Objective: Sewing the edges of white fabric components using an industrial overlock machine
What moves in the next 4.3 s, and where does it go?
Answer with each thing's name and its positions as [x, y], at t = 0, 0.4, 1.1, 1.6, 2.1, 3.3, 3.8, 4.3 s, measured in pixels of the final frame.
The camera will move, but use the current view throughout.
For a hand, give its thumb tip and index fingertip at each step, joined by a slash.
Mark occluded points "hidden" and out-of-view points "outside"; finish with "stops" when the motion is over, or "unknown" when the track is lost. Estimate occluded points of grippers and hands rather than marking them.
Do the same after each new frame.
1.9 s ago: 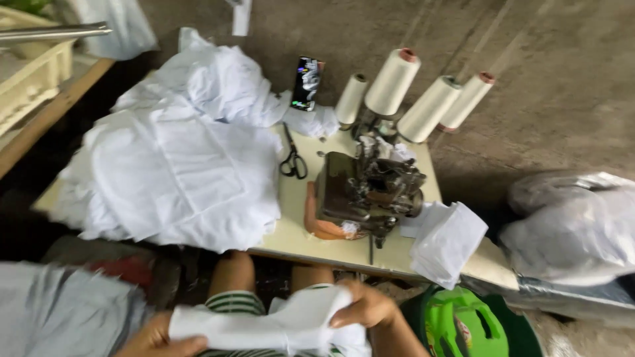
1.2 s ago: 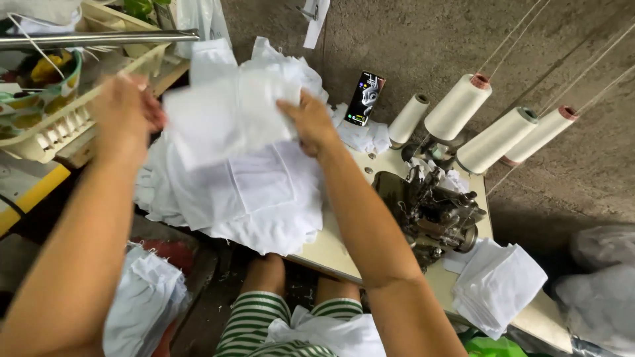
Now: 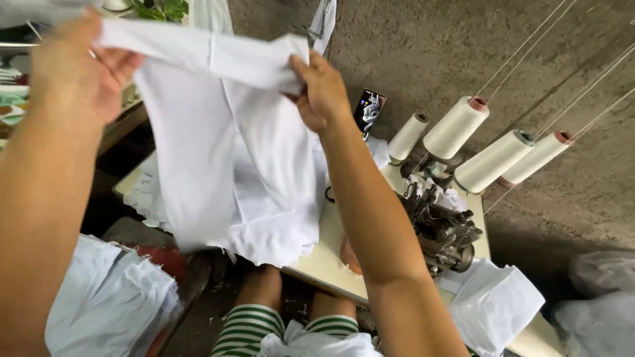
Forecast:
small white fabric pants: [226, 114] [213, 139] [309, 201] stops
small white fabric pants: [313, 344] [313, 344] [313, 344] [326, 345] [407, 306] [325, 279] [334, 275] [364, 284]
left hand: [100, 21]/[103, 20] [165, 176]/[163, 182] [261, 268]/[255, 265] [328, 315]/[316, 319] [429, 326]/[427, 297] [329, 250]/[345, 243] [339, 252]/[349, 253] [352, 289]/[339, 287]
right hand: [293, 56]/[294, 43] [285, 146]/[295, 137] [307, 249]/[314, 222] outside/[369, 333] [405, 297]/[424, 296] [423, 281]/[432, 251] [422, 284]/[419, 276] [454, 270]/[455, 260]

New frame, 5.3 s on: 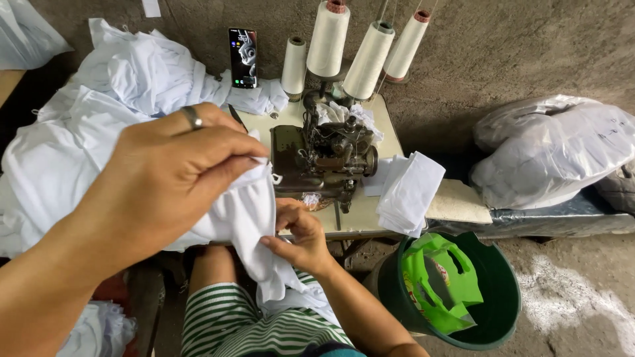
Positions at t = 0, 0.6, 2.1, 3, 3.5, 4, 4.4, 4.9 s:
small white fabric pants: [253, 218] [203, 217] [300, 240] [300, 234] [291, 229] [291, 223] [289, 215] [289, 207]
left hand: [254, 163]/[266, 149] [191, 156]/[188, 151] [299, 195]/[312, 173] [311, 185]/[312, 178] [311, 189]/[311, 173] [310, 195]/[311, 180] [308, 191]/[304, 173] [310, 185]/[293, 142]
right hand: [265, 240]/[280, 231] [263, 247]/[267, 244] [318, 279]/[317, 271] [309, 271]/[311, 268] [306, 250]/[307, 252] [307, 230]/[304, 235] [307, 210]/[305, 219] [310, 218]/[311, 229]

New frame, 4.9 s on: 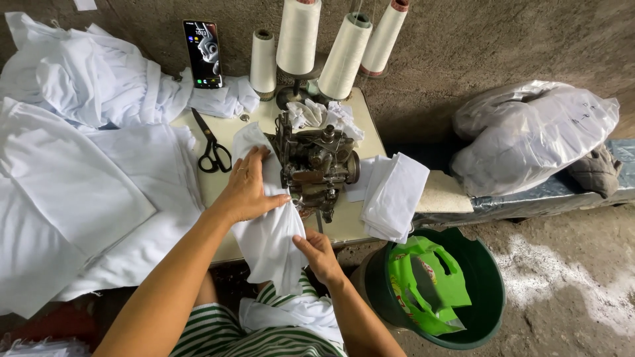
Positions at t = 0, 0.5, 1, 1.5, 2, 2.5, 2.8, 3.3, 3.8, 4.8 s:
small white fabric pants: [268, 226] [272, 216] [278, 248] [277, 259] [282, 246] [264, 215] [277, 221] [278, 234] [281, 231] [294, 228]
left hand: [288, 200]/[267, 153] [260, 289]/[256, 286] [278, 316]/[274, 303] [309, 335]/[300, 311] [304, 295]/[328, 316] [232, 172]/[219, 168] [256, 208]/[210, 194] [245, 216]/[253, 209] [267, 222]/[257, 229] [286, 205]/[278, 194]
right hand: [292, 235]/[293, 246] [302, 285]/[310, 285] [316, 315]/[322, 309] [319, 325]/[318, 315] [333, 307]/[343, 300] [322, 299]/[321, 293] [307, 303]/[311, 302] [343, 294]/[343, 291] [348, 301]/[347, 298] [324, 294]/[327, 292]

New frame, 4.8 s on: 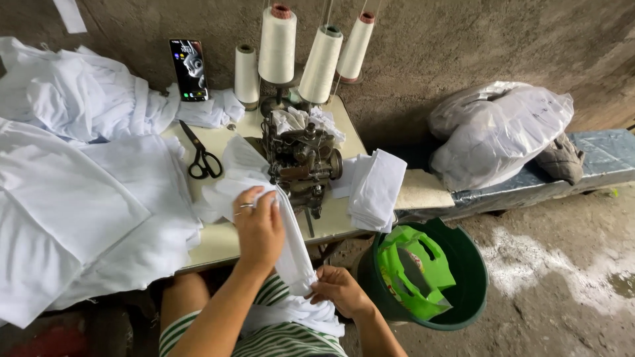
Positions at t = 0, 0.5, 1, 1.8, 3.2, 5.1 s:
small white fabric pants: [278, 223] [272, 236] [257, 224] [252, 189] [198, 203] outside
left hand: [268, 200]/[260, 190] [277, 202]/[275, 188] [276, 206]/[276, 190] [247, 147]/[240, 139] [172, 184]/[175, 171] outside
right hand: [312, 286]/[314, 284] [299, 290]/[303, 287] [275, 270]/[278, 270] [280, 226]/[285, 220] [273, 206]/[277, 211] [248, 275]/[238, 277]

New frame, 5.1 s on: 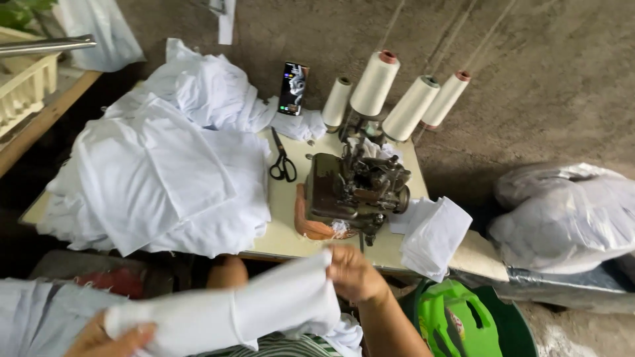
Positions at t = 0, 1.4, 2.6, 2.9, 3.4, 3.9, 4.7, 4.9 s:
small white fabric pants: [233, 312] [143, 172] [197, 177] stops
small white fabric pants: [342, 335] [342, 335] [319, 254] [305, 241] [313, 270] [320, 290] [351, 266] [348, 289]
left hand: [148, 331]/[149, 313] [124, 238]/[78, 241] [253, 214]/[240, 209] [277, 200]/[290, 168] [279, 247]/[284, 239] [302, 310]/[299, 261] outside [335, 260]/[386, 246]
right hand: [326, 272]/[316, 270] [229, 195]/[233, 163] [369, 265]/[367, 266] [342, 305]/[321, 280] [348, 254]/[340, 240] [361, 262]/[352, 248] [367, 228]/[371, 225] [371, 225]/[369, 223]

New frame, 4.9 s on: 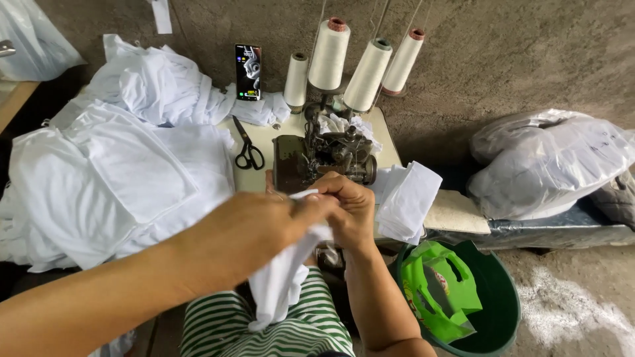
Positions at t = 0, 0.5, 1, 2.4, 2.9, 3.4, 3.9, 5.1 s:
small white fabric pants: [283, 263] [265, 218] [211, 216] [297, 246] [303, 242] [295, 242] [291, 230] [290, 213]
left hand: [281, 236]/[328, 215] [279, 168]/[280, 160] [188, 165]/[180, 155] [298, 205]/[307, 180] [304, 195]/[316, 178] [311, 191]/[313, 183] [311, 199]/[313, 184] [309, 197]/[294, 155]
right hand: [312, 196]/[311, 195] [266, 241]/[279, 221] [278, 237]/[277, 231] [302, 290]/[300, 289] [319, 280]/[318, 272] [305, 271]/[307, 271] [306, 249]/[305, 251] [306, 223]/[309, 230]

